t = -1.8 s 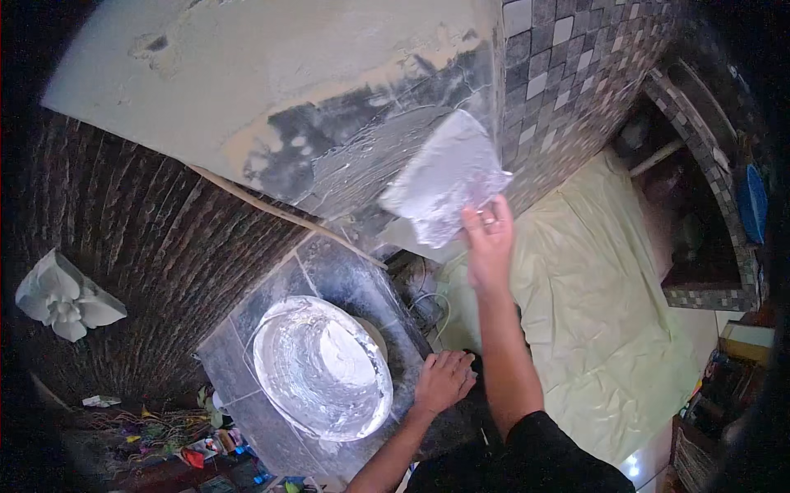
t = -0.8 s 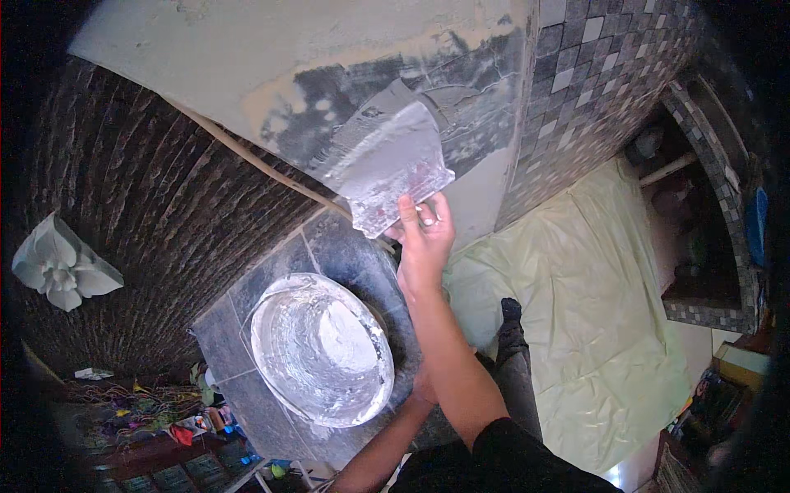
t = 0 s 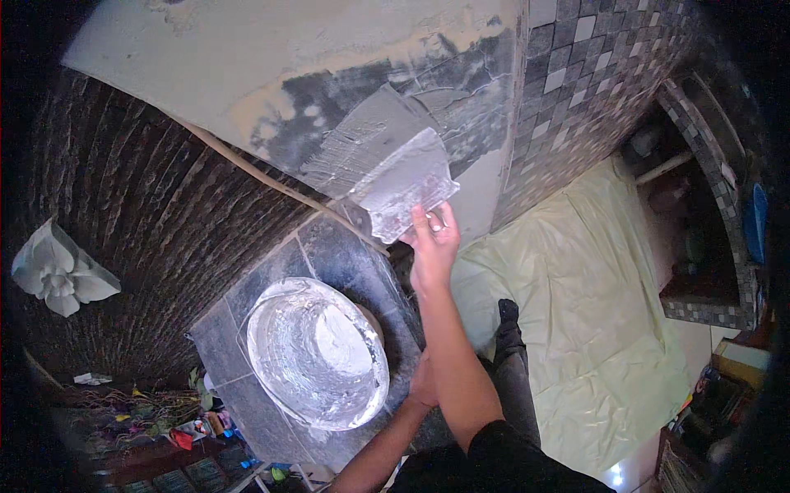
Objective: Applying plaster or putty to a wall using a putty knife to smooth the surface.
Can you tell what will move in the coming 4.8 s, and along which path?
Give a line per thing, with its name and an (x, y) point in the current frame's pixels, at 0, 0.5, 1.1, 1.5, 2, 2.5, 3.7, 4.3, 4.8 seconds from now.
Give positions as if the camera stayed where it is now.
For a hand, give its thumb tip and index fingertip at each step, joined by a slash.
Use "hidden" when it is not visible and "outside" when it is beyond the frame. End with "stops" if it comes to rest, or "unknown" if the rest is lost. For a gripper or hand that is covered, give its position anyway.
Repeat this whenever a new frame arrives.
plaster-covered flat scraper: (406, 186) (391, 160) (459, 166) (475, 132) (434, 167) (442, 187) (491, 118) (394, 160) (466, 135)
left hand: (454, 368)/(452, 352) (469, 369)/(468, 350) (468, 367)/(469, 351) (469, 367)/(470, 349) (463, 371)/(465, 352) (460, 370)/(462, 354) (471, 369)/(471, 351) (465, 368)/(467, 352) (462, 371)/(463, 356)
right hand: (414, 207)/(425, 196) (437, 168)/(447, 148) (488, 185)/(494, 174) (495, 146)/(503, 129) (443, 197)/(454, 179) (459, 209)/(469, 195) (522, 126)/(532, 107) (436, 168)/(446, 155) (481, 162)/(483, 149)

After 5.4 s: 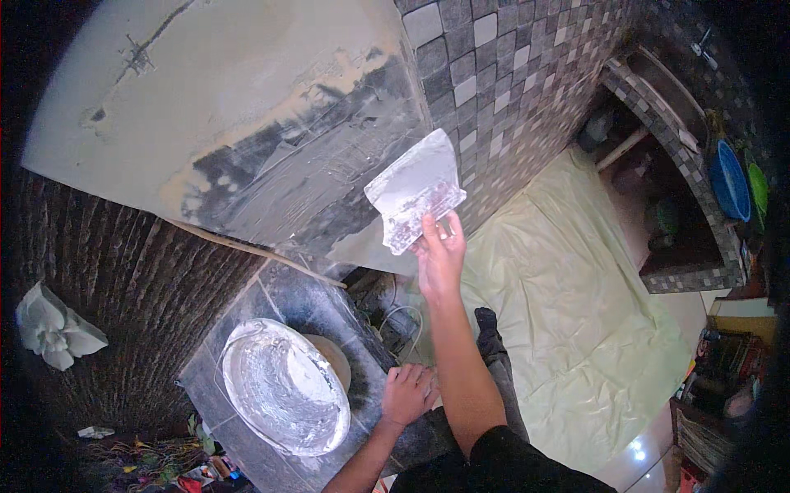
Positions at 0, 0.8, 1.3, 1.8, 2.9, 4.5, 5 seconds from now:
plaster-covered flat scraper: (416, 191) (483, 153) (424, 138) (424, 134) (354, 156) (318, 210) (295, 259)
left hand: (432, 387)/(428, 372) (436, 384)/(435, 368) (432, 389)/(429, 370) (430, 393)/(425, 379) (432, 393)/(424, 372) (416, 383)/(423, 368) (438, 385)/(432, 368)
right hand: (425, 212)/(431, 201) (477, 202)/(493, 199) (421, 194)/(422, 183) (422, 190)/(423, 179) (356, 218)/(356, 178) (325, 261)/(319, 228) (324, 305)/(312, 285)

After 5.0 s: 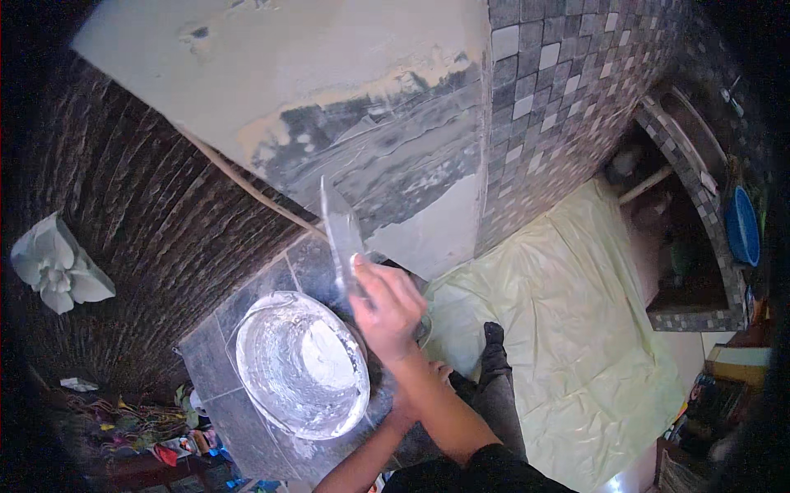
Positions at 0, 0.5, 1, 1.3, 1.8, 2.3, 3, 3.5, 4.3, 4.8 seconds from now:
plaster-covered flat scraper: (342, 237) (424, 245) (454, 273) (426, 273) (416, 239) (394, 182) (441, 149) (524, 115) (370, 195) (487, 130)
small gray-green pad: hidden hidden hidden hidden (429, 357) (439, 347) stops
left hand: (447, 386)/(444, 369) (452, 378)/(449, 364) (450, 339)/(441, 324) (439, 325)/(429, 315) (449, 346)/(428, 331) (447, 348)/(436, 333) (447, 349)/(436, 336) stops
right hand: (362, 286)/(357, 263) (444, 269)/(445, 240) (479, 292)/(471, 267) (503, 288)/(506, 251) (432, 259)/(430, 240) (409, 204)/(416, 198) (457, 162)/(462, 155) (538, 128)/(541, 124) (393, 208)/(401, 199) (497, 144)/(503, 138)

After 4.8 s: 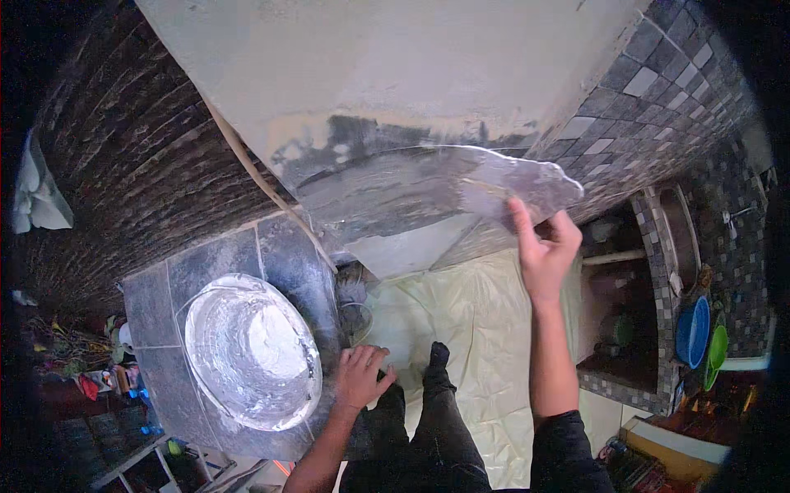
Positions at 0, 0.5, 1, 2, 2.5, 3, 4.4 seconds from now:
plaster-covered flat scraper: (510, 187) (495, 233) (464, 204) (382, 219) (558, 203) (462, 189) (398, 266)
right hand: (514, 206)/(521, 201) (496, 256)/(506, 254) (466, 223)/(472, 220) (400, 239)/(416, 241) (555, 228)/(559, 224) (466, 220)/(478, 230) (395, 287)/(403, 281)

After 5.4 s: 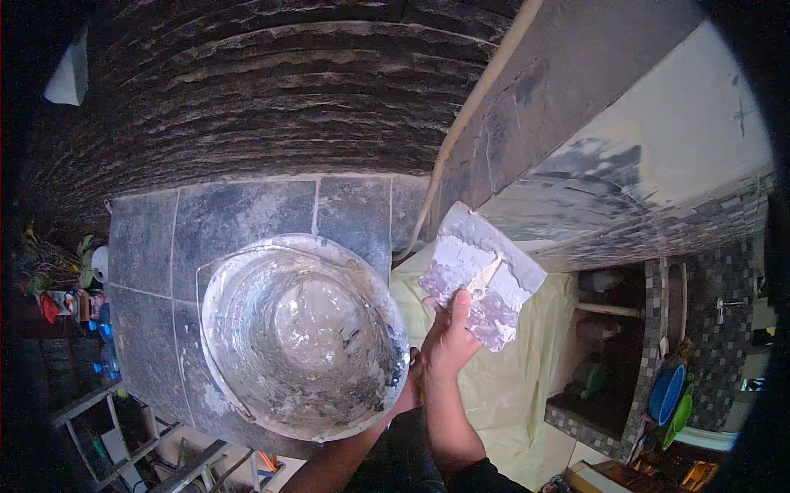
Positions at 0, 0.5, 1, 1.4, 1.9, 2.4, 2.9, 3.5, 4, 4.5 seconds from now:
plaster-covered flat scraper: (481, 276) (482, 276) (513, 282) (529, 305) (526, 321) (507, 333) (479, 326) (523, 223) (570, 220) (492, 224)
small gray-green pad: hidden hidden hidden hidden (427, 381) hidden hidden (424, 366) stops
left hand: (430, 386)/(430, 366) (430, 382)/(426, 367) (430, 382)/(429, 365) (435, 377)/(432, 364) (444, 383)/(446, 368) (486, 387)/(483, 373) (456, 354)/(450, 337) (433, 360)/(442, 344) (429, 359)/(438, 346) (426, 357)/(436, 345)
right hand: (459, 293)/(477, 282) (463, 296)/(466, 285) (481, 304)/(502, 292) (520, 331)/(537, 315) (518, 349)/(528, 329) (514, 351)/(549, 346) (503, 342)/(505, 329) (542, 241)/(545, 228) (585, 238)/(587, 229) (522, 252)/(528, 243)

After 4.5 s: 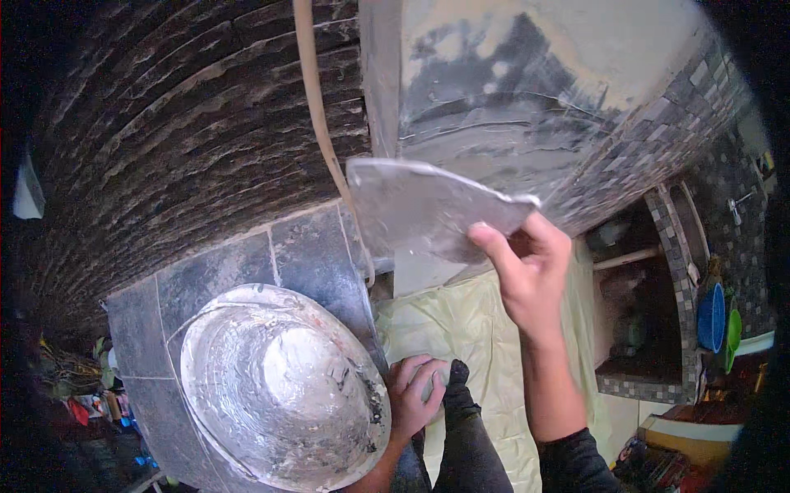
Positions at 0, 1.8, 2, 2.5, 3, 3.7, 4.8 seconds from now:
plaster-covered flat scraper: (432, 211) (426, 281) (435, 274) (431, 250) (431, 245) (467, 211) (487, 183)
right hand: (479, 229)/(484, 217) (452, 305)/(460, 287) (455, 300)/(463, 281) (453, 278)/(461, 261) (458, 280)/(469, 260) (494, 235)/(503, 226) (511, 197)/(514, 187)

